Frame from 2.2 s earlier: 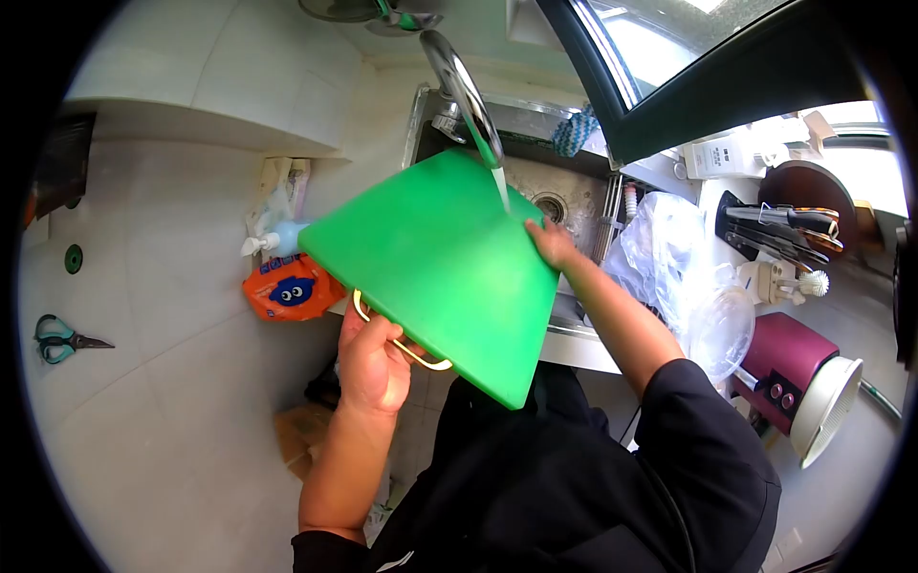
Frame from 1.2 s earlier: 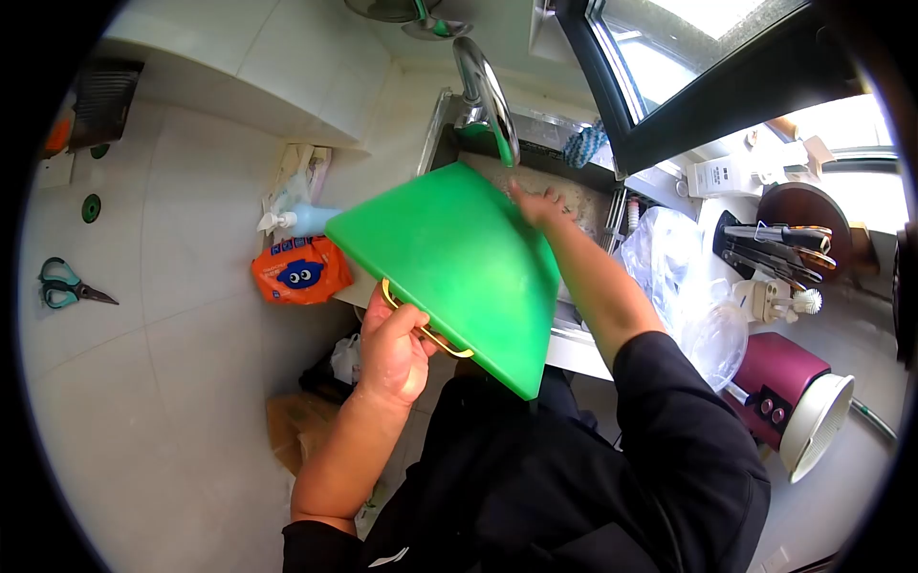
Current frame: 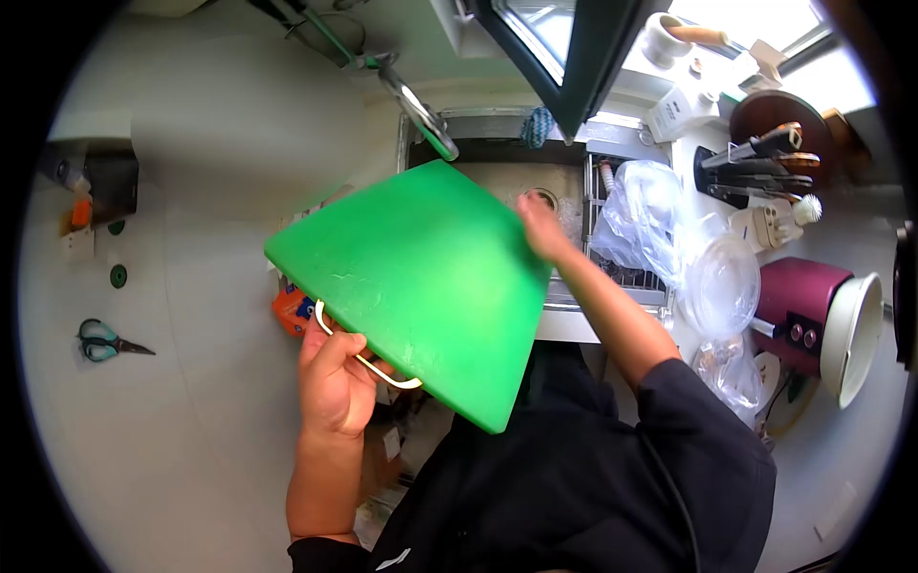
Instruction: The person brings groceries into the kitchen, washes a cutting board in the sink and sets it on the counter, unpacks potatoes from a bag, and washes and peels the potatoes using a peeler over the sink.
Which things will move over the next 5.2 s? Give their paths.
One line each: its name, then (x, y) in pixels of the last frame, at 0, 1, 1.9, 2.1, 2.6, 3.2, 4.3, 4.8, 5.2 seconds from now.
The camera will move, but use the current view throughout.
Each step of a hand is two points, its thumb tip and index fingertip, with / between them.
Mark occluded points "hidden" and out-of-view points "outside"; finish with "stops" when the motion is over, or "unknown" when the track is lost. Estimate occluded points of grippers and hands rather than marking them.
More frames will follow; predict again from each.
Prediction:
green cutting board: (427, 284) (461, 472) outside outside (614, 546) (632, 504) (658, 489) stops
left hand: (359, 335)/(353, 290) (335, 468)/(361, 465) (594, 568)/(615, 558) (596, 572)/(620, 562) (626, 527)/(638, 524) (660, 461)/(663, 457) (558, 383)/(559, 373) (446, 168)/(439, 144) (499, 162)/(505, 177)
right hand: (516, 210)/(518, 200) (553, 468)/(553, 463) (615, 540)/(616, 539) (640, 505)/(642, 506) (624, 530)/(624, 529) (579, 551)/(577, 550) (597, 442)/(595, 440) (493, 197)/(488, 191) (509, 175)/(498, 172)

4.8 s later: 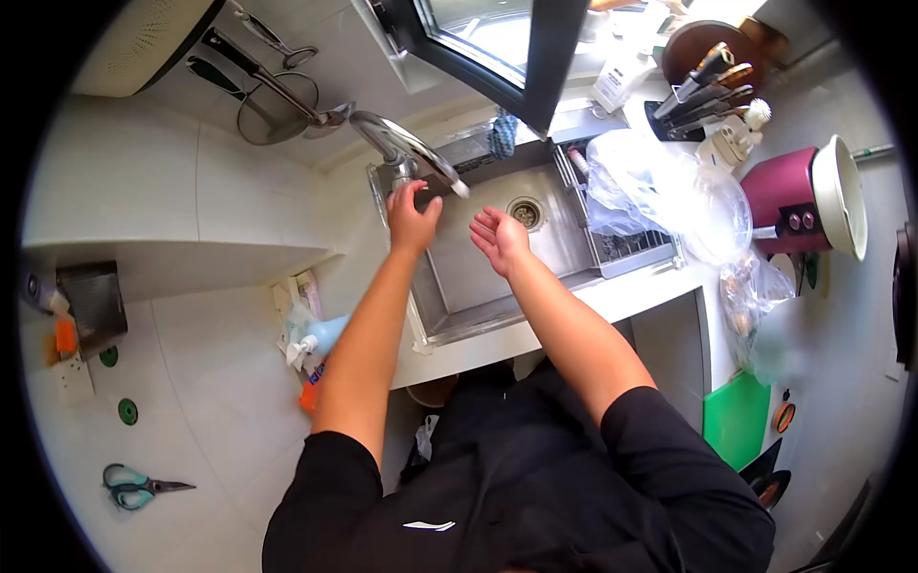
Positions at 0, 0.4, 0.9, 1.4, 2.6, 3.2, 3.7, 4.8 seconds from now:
clear plastic bag of potatoes: (742, 298) (742, 298) (742, 298) (742, 298) (742, 298) (742, 298) (742, 298) (781, 319)
clear plastic bag of green vegetables: (767, 332) (767, 332) (767, 332) (767, 332) (767, 332) (767, 332) (767, 332) (776, 351)
left hand: (436, 201)/(421, 181) (481, 181)/(490, 194) (481, 187)/(493, 195) (484, 194)/(488, 199) (495, 218)/(514, 224) (491, 233)/(500, 226) (488, 262)/(484, 245) (794, 267)/(790, 272)
right hand: (490, 214)/(481, 212) (496, 189)/(483, 191) (475, 185)/(468, 192) (474, 197)/(466, 201) (485, 225)/(493, 228) (498, 221)/(491, 200) (521, 253)/(544, 238) (806, 314)/(804, 312)

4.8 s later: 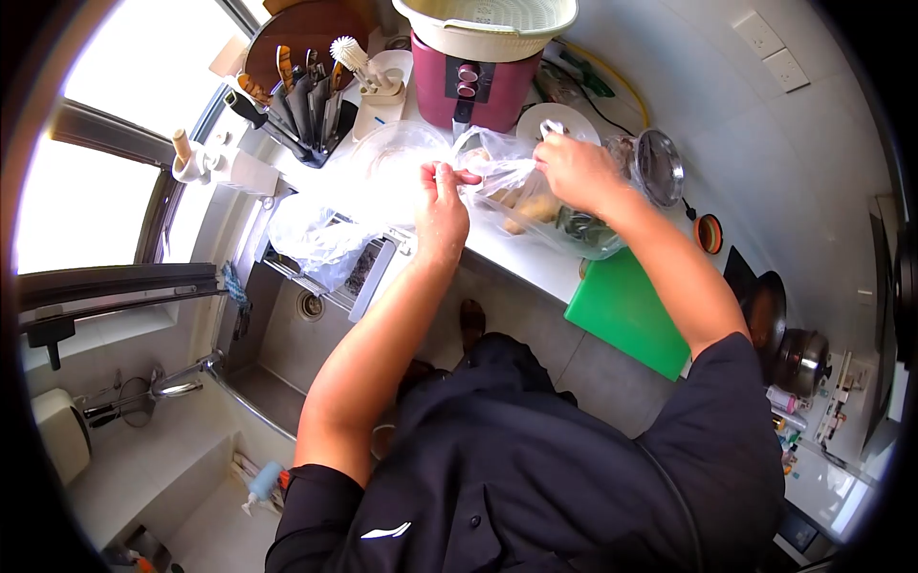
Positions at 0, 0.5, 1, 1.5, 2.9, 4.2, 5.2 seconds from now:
clear plastic bag of potatoes: (528, 201) (611, 204) (725, 240) (417, 334) (377, 412) (511, 208) (522, 224)
clear plastic bag of green vegetables: (578, 222) (516, 202) (559, 232) (266, 431) (245, 512) (242, 475) (242, 475)
left hand: (442, 164)/(452, 169) (438, 153)/(447, 156) (544, 235)/(535, 239) (276, 514)/(280, 506) (206, 539)/(208, 536) (503, 214)/(490, 195) (495, 210)/(496, 206)
right hand: (543, 169)/(545, 167) (686, 136)/(668, 131) (812, 266)/(812, 223) (479, 312)/(448, 293) (387, 393)/(382, 392) (554, 199)/(560, 187) (551, 184)/(544, 191)

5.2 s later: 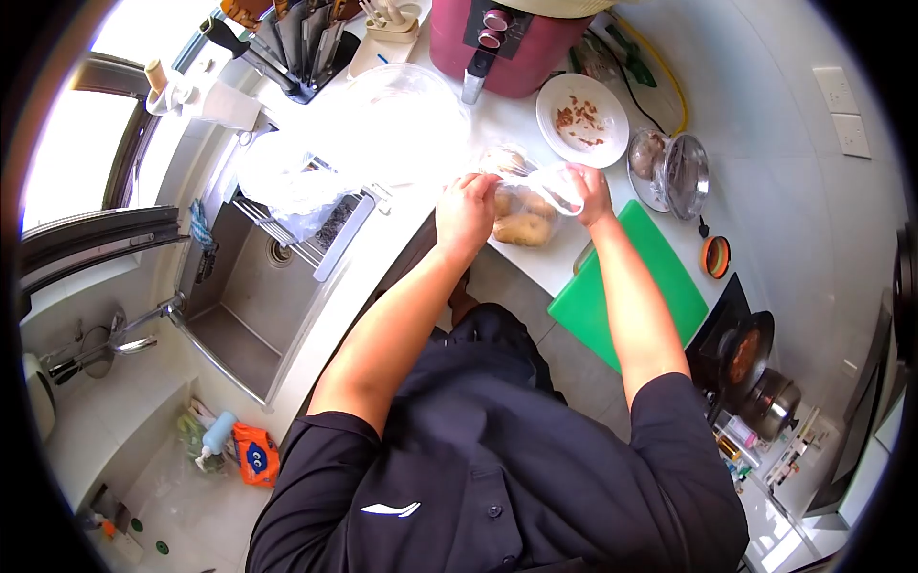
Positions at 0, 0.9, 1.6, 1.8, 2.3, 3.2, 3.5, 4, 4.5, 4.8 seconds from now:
clear plastic bag of potatoes: (522, 205) (522, 193) (545, 204) (537, 207) (520, 201) (525, 198) (510, 200) (486, 199) stops
large yellow potato: hidden hidden (570, 214) (571, 211) (572, 205) (563, 231) (575, 195) (240, 328) (235, 305) (252, 279)
left hand: (495, 185)/(496, 181) (511, 196)/(509, 190) (507, 170)/(500, 176) (522, 181)/(502, 187) (504, 250)/(499, 214) (511, 242)/(503, 208) (507, 240)/(481, 196) (223, 329)/(235, 313) (223, 301)/(234, 292) (253, 265)/(271, 263)
right hand: (565, 167)/(555, 172) (552, 184)/(544, 179) (627, 180)/(605, 193) (578, 204)/(574, 197) (573, 216)/(585, 197) (555, 248)/(572, 208) (576, 199)/(603, 186) (232, 303)/(246, 300) (189, 281)/(195, 279) (245, 282)/(256, 272)

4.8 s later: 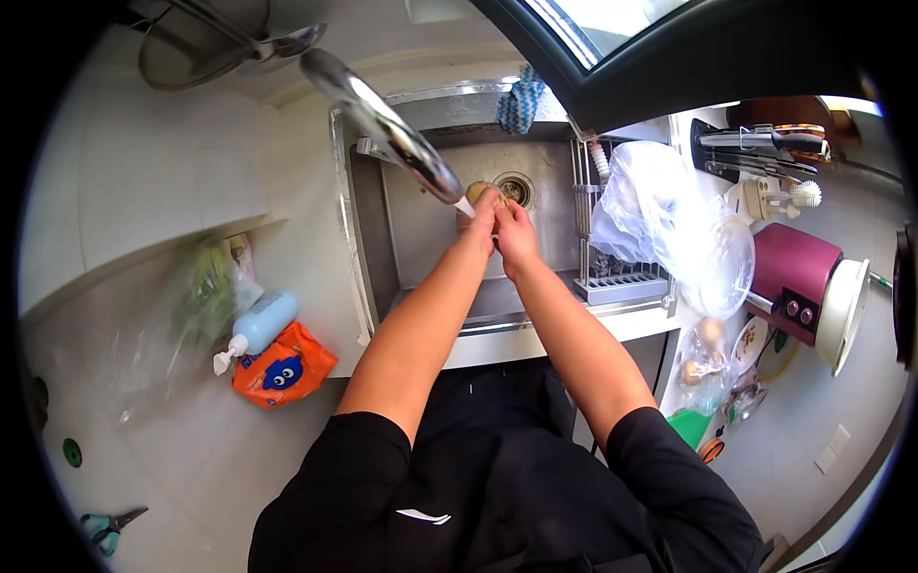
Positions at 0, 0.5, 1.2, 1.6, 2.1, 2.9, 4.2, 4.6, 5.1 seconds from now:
large yellow potato: (483, 198) (423, 220) (485, 203) (456, 233) (490, 214) stops
left hand: (492, 184)/(500, 198) (430, 201)/(422, 205) (470, 181)/(476, 185) (431, 205)/(450, 214) (476, 194)/(487, 203) (471, 172)/(466, 176) (491, 217)/(482, 174) (488, 209)/(479, 173) (480, 198)/(481, 173)
right hand: (497, 204)/(501, 200) (437, 192)/(442, 202) (494, 181)/(483, 190) (440, 174)/(439, 193) (486, 211)/(502, 188) (480, 182)/(479, 189) (509, 191)/(502, 183) stops

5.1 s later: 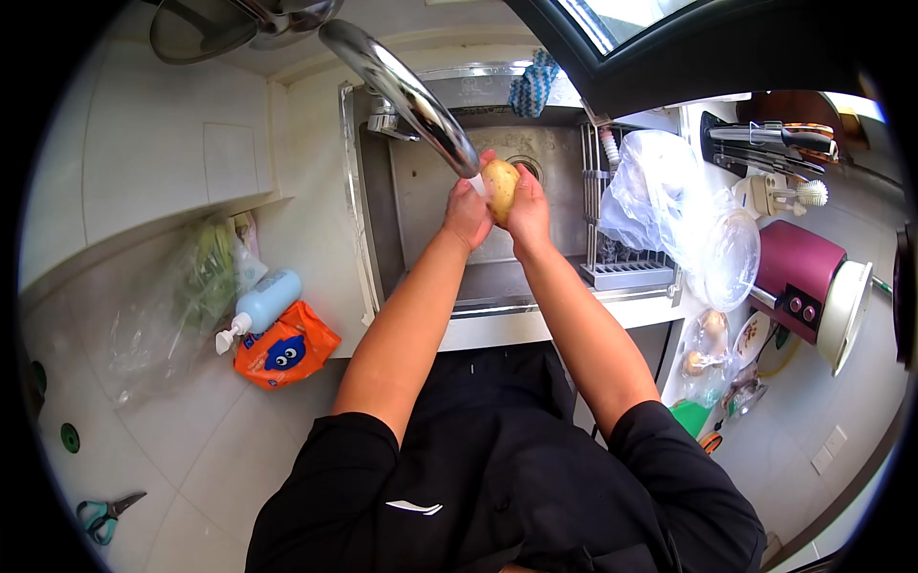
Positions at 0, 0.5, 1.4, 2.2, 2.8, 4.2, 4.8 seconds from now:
large yellow potato: (501, 189) (502, 189) (505, 190) (487, 194) (494, 192) (461, 231) (469, 224)
metal peeler: hidden hidden hidden hidden hidden outside (495, 252)
left hand: (490, 179)/(492, 154) (478, 160)/(479, 160) (498, 183)/(494, 160) (485, 170)/(486, 170) (498, 169)/(488, 163) (445, 217)/(467, 205) (447, 194)/(476, 196)
right hand: (523, 174)/(514, 165) (487, 177)/(493, 161) (493, 196)/(518, 177) (494, 190)/(502, 173) (421, 118)/(430, 95) (762, 100)/(743, 99) (507, 239)/(541, 256)

